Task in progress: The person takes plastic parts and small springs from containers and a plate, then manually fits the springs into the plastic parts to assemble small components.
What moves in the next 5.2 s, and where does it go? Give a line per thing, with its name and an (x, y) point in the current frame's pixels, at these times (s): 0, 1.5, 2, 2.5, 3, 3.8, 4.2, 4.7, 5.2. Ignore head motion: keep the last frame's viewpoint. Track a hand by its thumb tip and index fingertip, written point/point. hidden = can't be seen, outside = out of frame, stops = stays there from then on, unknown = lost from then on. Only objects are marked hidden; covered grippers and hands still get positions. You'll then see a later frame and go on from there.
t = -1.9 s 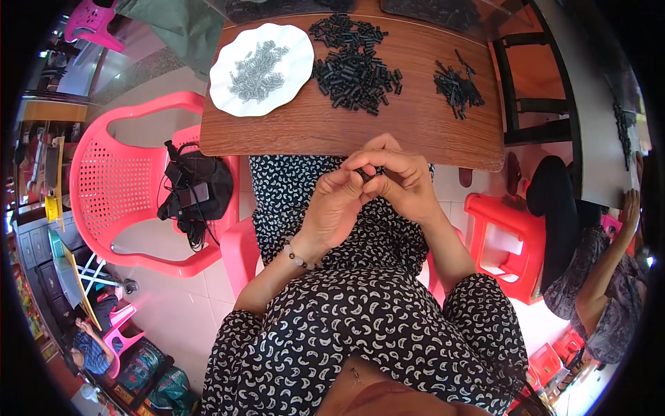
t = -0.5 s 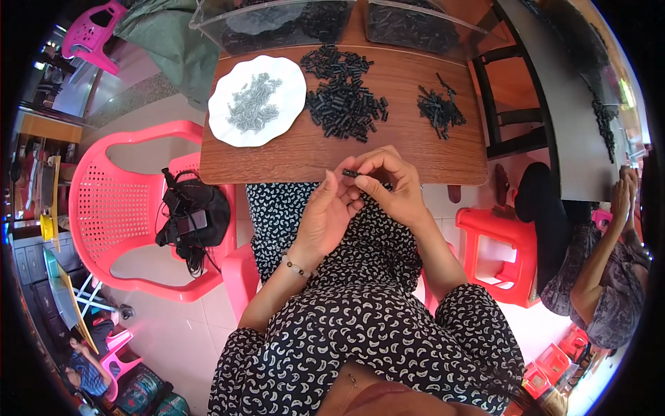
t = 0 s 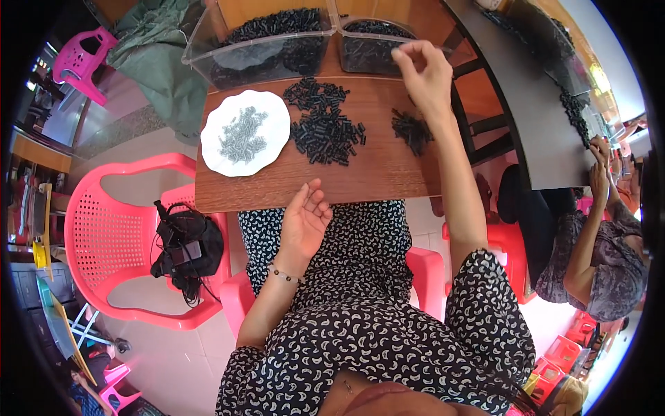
black plastic tube: hidden (363, 126) (349, 178) (339, 188) (318, 186) (311, 191) (306, 192) (289, 188) (279, 181)
left hand: (304, 186)/(316, 184) (308, 191)/(322, 188) (330, 188)/(346, 186) (330, 192)/(343, 190) (312, 191)/(323, 186) (303, 197)/(312, 190) (300, 198)/(308, 191) (281, 194)/(289, 183) (269, 187)/(279, 176)
right hand: (398, 53)/(404, 53) (370, 131)/(364, 122) (355, 180)/(347, 173) (346, 194)/(342, 180) (354, 138)/(351, 128) (337, 112)/(336, 107) (281, 111)/(275, 107) (276, 111)/(274, 109) (272, 130)/(273, 127)

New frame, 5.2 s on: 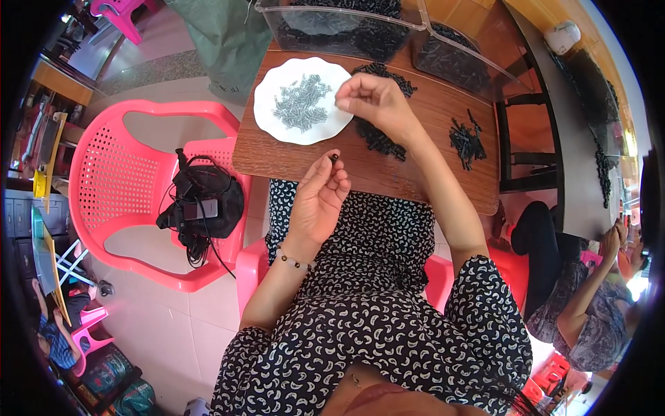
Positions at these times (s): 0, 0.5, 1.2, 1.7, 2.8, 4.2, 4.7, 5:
black plastic tube: (334, 158) (358, 168) (365, 178) (377, 181) (356, 177) (373, 187) (381, 188) (382, 190)
small metal spring: (336, 103) (361, 166) hidden hidden hidden hidden hidden hidden
black plastic plunger pin: hidden hidden hidden hidden (409, 90) (408, 175) (398, 188) (394, 190)
left hand: (322, 162)/(334, 153) (345, 168)/(358, 161) (356, 176)/(369, 173) (365, 177)/(378, 183) (346, 175)/(362, 171) (363, 186)/(377, 182) (371, 187)/(384, 183) (371, 187)/(385, 184)
right hand: (340, 105)/(340, 102) (367, 172)/(369, 164) (377, 185)/(377, 174) (388, 189)/(390, 181) (416, 91)/(414, 85) (414, 180)/(413, 172) (404, 195)/(402, 185) (401, 196)/(399, 185)

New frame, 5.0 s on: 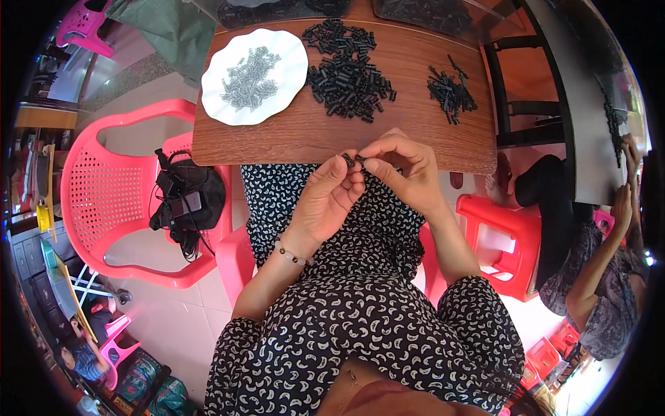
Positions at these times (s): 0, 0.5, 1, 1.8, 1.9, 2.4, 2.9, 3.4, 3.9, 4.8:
black plastic tube: (348, 160) (349, 161) (346, 159) (346, 157) (346, 157) (348, 164) (351, 174) (356, 183) (356, 186) (353, 173)
left hand: (334, 160)/(352, 152) (336, 160)/(354, 155) (333, 159)/(349, 151) (331, 155)/(349, 152) (332, 155)/(349, 151) (337, 164)/(351, 159) (341, 178)/(352, 173) (349, 183)/(352, 187) (348, 186)/(358, 185) (339, 176)/(356, 169)
right hand: (369, 166)/(365, 153) (369, 168)/(363, 155) (365, 170)/(363, 156) (359, 177)/(362, 167) (358, 177)/(362, 167) (356, 180)/(361, 172) (357, 183)/(357, 150) (358, 202)/(344, 170) (357, 199)/(347, 173) (359, 195)/(354, 155)

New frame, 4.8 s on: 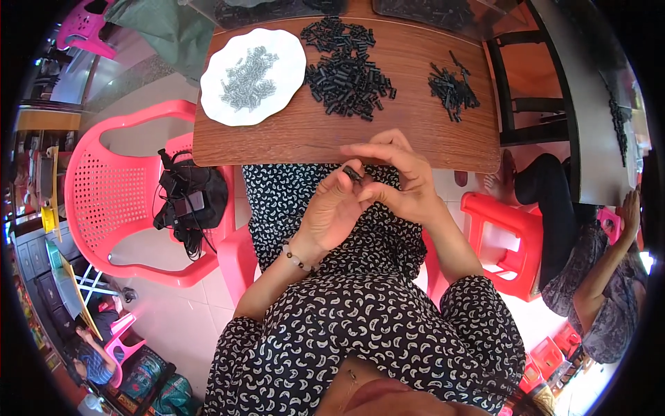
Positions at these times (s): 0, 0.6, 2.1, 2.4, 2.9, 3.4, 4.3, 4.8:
left hand: (338, 177)/(356, 169) (338, 170)/(357, 159) (331, 157)/(345, 152) (331, 156)/(346, 151) (335, 151)/(348, 146) (336, 150)/(348, 144) unknown
right hand: (358, 195)/(353, 155) (360, 180)/(367, 165) (403, 96)/(406, 81) (398, 99)/(401, 87) (397, 100)/(399, 89) (398, 100)/(400, 90) (398, 87)/(397, 77) (388, 47)/(385, 43)

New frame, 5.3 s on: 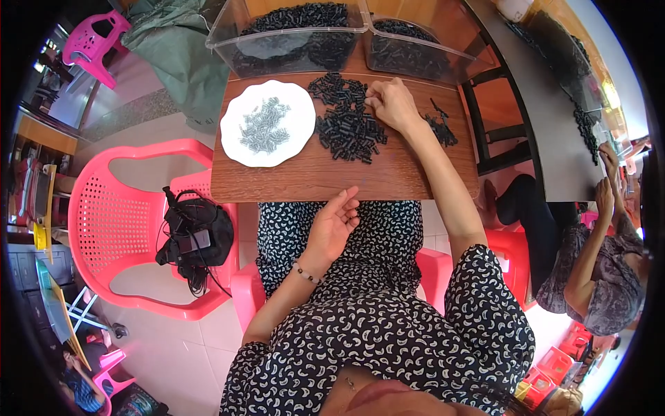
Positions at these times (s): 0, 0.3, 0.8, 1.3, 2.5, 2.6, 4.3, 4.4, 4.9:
small black plastic part: hidden (366, 103) (355, 160) (349, 176) hidden hidden hidden hidden hidden
black plastic tube: hidden hidden hidden hidden hidden hidden (344, 150) (337, 166) (332, 172)
left hand: (342, 193)/(354, 190) (343, 196)/(357, 195) (338, 171)/(349, 165) (338, 175)/(347, 175) unknown
right hand: (372, 99)/(374, 95) (373, 103)/(375, 100) (369, 163)/(367, 156) (358, 182)/(357, 170) (356, 133)/(347, 123) (356, 132)/(347, 123) (351, 148)/(350, 144) (348, 163)/(346, 156) (319, 134)/(317, 132)

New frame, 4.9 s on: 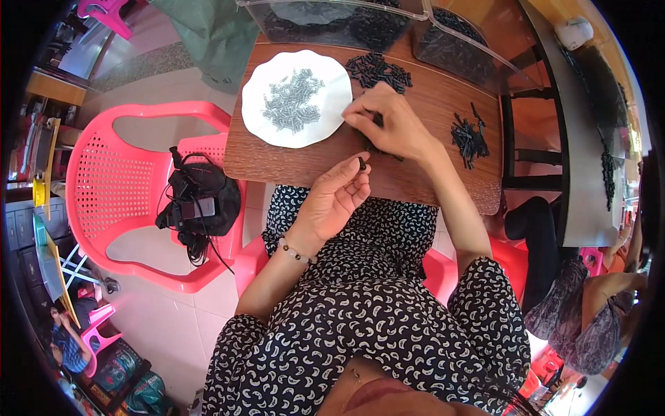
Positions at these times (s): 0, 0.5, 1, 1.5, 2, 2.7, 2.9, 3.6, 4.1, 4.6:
black plastic tube: (362, 163) (354, 164) (348, 161) hidden hidden (309, 115) (308, 114) hidden hidden hidden
small tangled metal springs: hidden (317, 106) (317, 103) (324, 104) (318, 108) (316, 107) (316, 107) (318, 87) (315, 92) (314, 97)
left hand: (351, 162)/(361, 157) (342, 162)/(351, 160) (336, 160)/(345, 157) (309, 120)/(308, 104) (316, 114)/(317, 100) (307, 103)/(313, 102) (307, 102)/(311, 105) (316, 100)/(313, 90) (313, 102)/(312, 96) (305, 94)/(317, 99)
right hand: (354, 121)/(352, 117) (327, 106)/(321, 103) (324, 101)/(328, 98) (329, 104)/(328, 110) (323, 105)/(322, 114) (323, 105)/(327, 100) (323, 107)/(327, 101) (323, 81)/(325, 94) (322, 93)/(325, 95) (322, 97)/(325, 94)

